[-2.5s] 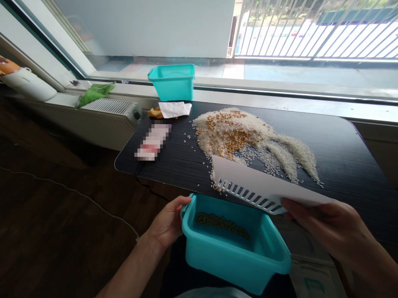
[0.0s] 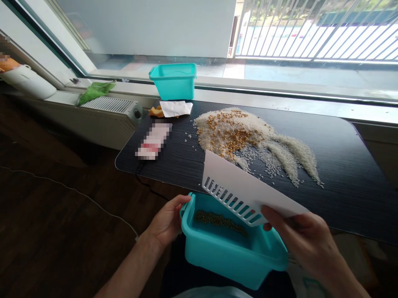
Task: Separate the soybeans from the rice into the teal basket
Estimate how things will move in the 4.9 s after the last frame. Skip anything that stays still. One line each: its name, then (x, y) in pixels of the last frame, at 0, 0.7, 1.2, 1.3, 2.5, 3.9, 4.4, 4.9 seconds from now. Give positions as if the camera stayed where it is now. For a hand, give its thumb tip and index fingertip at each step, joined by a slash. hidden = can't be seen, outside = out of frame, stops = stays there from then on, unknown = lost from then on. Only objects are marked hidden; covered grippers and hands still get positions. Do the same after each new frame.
white slotted plastic scraper: (244, 189) (284, 172) (267, 181) (237, 184) (263, 154) (289, 188) (284, 183) (284, 184)
teal basket with soybeans: (232, 240) (234, 241) (239, 242) (234, 241) (242, 244) (252, 250) stops
left hand: (191, 199)/(193, 202) (195, 199)/(194, 201) (197, 199)/(199, 200) (194, 198)/(196, 200) (200, 199)/(202, 200) (205, 202)/(204, 207) stops
right hand: (263, 212)/(261, 218) (292, 191)/(293, 190) (281, 202)/(279, 206) (254, 205)/(250, 209) (279, 167)/(272, 164) (313, 204)/(299, 195) (305, 199)/(296, 189) (306, 202)/(296, 193)

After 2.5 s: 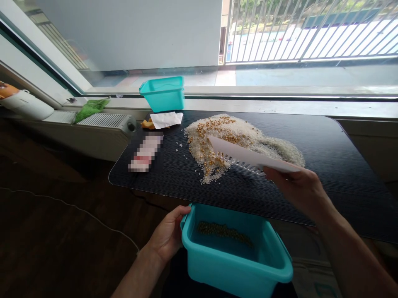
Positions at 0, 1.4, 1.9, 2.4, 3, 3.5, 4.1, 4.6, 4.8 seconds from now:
white slotted plastic scraper: (250, 158) (275, 191) (272, 186) (271, 187) (280, 195) (269, 201) (275, 191) (271, 182) (265, 180)
teal basket with soybeans: (235, 252) (245, 257) (246, 259) (244, 257) (244, 258) (243, 258) (241, 256) stops
left hand: (192, 208)/(194, 209) (197, 210)/(196, 216) (198, 212)/(198, 216) (198, 211)/(198, 215) (197, 211)/(196, 215) (196, 211)/(197, 215) (196, 210)/(195, 214) stops
right hand: (265, 170)/(260, 167) (297, 206)/(286, 197) (290, 200)/(284, 191) (290, 204)/(284, 195) (304, 221)/(294, 208) (293, 218)/(286, 210) (296, 212)/(292, 205) (289, 203)/(292, 205) (283, 197)/(287, 204)

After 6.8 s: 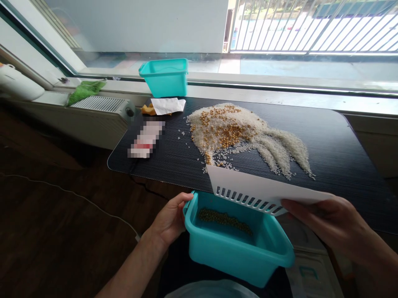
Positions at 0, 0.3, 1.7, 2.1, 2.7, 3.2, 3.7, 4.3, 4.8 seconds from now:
white slotted plastic scraper: (261, 190) (254, 183) (266, 165) (259, 160) (253, 168) (268, 180) (264, 174) (251, 173) (253, 171)
teal basket with soybeans: (237, 238) (237, 238) (238, 240) (237, 239) (234, 237) (234, 237) (235, 237) (232, 235) (230, 234)
right hand: (281, 206)/(280, 208) (275, 199)/(271, 197) (282, 182)/(286, 191) (275, 177)/(276, 185) (271, 183)/(275, 192) (288, 199)/(283, 194) (284, 192)/(281, 191) (268, 187)/(264, 186) (271, 186)/(268, 189)

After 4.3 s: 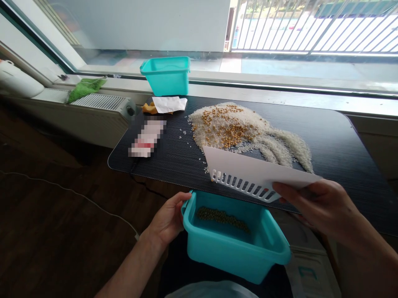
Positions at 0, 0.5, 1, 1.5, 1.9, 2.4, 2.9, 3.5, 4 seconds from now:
white slotted plastic scraper: (254, 174) (256, 171) (257, 186) (269, 169) (271, 157) (261, 156) (261, 160) (261, 169) (257, 166)
right hand: (272, 188)/(267, 187) (275, 188)/(271, 190) (282, 194)/(281, 197) (281, 183)/(283, 185) (284, 173)/(285, 176) (274, 169)/(275, 172) (274, 171)/(275, 174) (278, 179)/(277, 182) (272, 177)/(273, 181)

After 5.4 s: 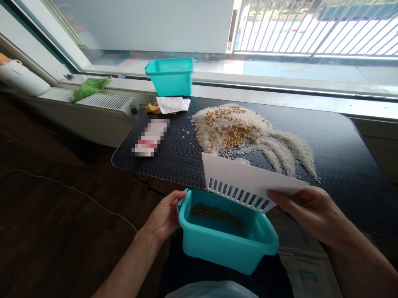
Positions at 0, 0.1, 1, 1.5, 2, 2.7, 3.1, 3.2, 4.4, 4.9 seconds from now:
white slotted plastic scraper: (248, 183) (249, 179) (294, 163) (297, 159) (324, 146) (278, 145) (273, 161) (273, 164) (251, 167) (259, 169)
teal basket with soybeans: (226, 231) (227, 230) (234, 235) (239, 239) (238, 231) (237, 221) (245, 227) (246, 228) (237, 230) (234, 230)
left hand: (187, 194)/(191, 194) (188, 193)/(192, 193) (195, 195)/(196, 196) (204, 198)/(201, 202) unknown
right hand: (270, 195)/(268, 197) (266, 193)/(264, 193) (302, 184)/(300, 185) (306, 175)/(293, 176) (335, 163)/(320, 166) (291, 163)/(285, 157) (289, 175)/(281, 168) (291, 177)/(281, 170) (270, 173)/(261, 172) (275, 180)/(267, 176)

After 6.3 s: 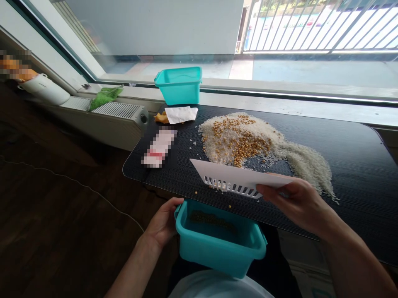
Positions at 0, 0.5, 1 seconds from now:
white slotted plastic scraper: (239, 179) (211, 184) (257, 191)
teal basket with soybeans: (219, 237) (209, 231) (221, 241)
left hand: (186, 200)/(187, 202) (178, 198)/(177, 203) (185, 203)/(182, 208)
right hand: (258, 189)/(254, 190) (235, 190)/(230, 192) (277, 208)/(273, 202)

